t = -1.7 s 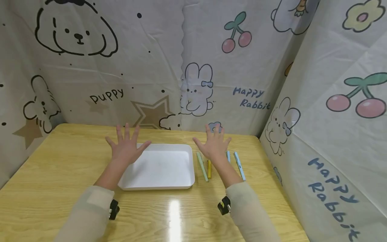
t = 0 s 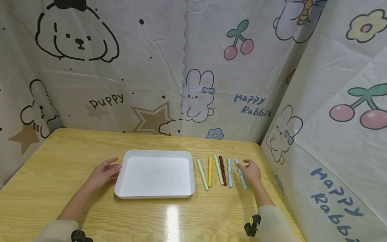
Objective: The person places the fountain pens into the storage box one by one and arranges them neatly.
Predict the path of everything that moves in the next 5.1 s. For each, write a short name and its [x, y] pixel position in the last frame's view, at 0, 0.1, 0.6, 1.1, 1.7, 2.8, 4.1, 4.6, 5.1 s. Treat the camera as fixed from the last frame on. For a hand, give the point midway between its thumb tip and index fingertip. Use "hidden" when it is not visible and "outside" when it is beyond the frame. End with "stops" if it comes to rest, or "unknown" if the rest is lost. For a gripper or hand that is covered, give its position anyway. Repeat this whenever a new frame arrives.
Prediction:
light blue fountain pen: [241, 174] [241, 174] [241, 174] [241, 174] [241, 173] [235, 163] [223, 160] [219, 161] [212, 162]
right hand: [239, 161] [239, 163] [239, 168] [238, 168] [239, 169] [232, 160] [220, 158] [215, 159] [208, 160]

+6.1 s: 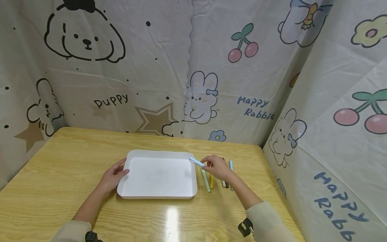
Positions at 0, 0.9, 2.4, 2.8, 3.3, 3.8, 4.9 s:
light blue fountain pen: [204, 166] [193, 169] [169, 180] [165, 183] [162, 187] stops
right hand: [200, 164] [189, 168] [164, 179] [161, 181] [158, 186] [157, 189] [161, 183]

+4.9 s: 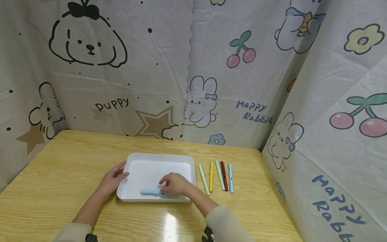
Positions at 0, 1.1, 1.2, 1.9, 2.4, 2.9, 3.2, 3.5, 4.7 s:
right hand: [161, 186] [180, 169] [183, 168] [203, 162] [217, 162] [228, 166] [231, 170] [232, 172] [229, 172]

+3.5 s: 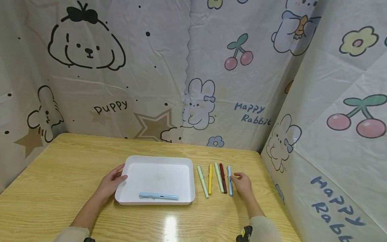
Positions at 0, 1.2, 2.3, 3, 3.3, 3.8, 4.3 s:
light blue fountain pen: [230, 181] [230, 180] [233, 178] [232, 176] [231, 174] [228, 172] [223, 171]
right hand: [231, 174] [228, 174] [230, 173] [228, 172] [226, 170] [223, 169] [218, 168]

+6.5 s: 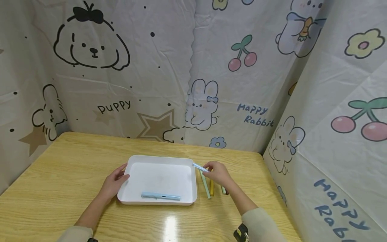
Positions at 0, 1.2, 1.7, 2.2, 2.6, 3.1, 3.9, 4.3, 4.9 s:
light blue fountain pen: [209, 172] [192, 174] [186, 175] [179, 177] [174, 179] [169, 182] [164, 186] stops
right hand: [202, 170] [186, 172] [180, 173] [174, 176] [169, 178] [164, 180] [159, 184] stops

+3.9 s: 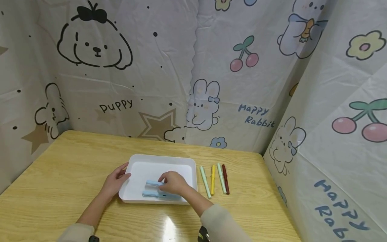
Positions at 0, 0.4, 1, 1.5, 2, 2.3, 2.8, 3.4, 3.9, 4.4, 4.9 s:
right hand: [160, 183] [159, 184] [158, 186] [158, 186] [158, 186] [158, 187] [158, 186] [163, 179] [168, 172] [177, 167] [186, 164]

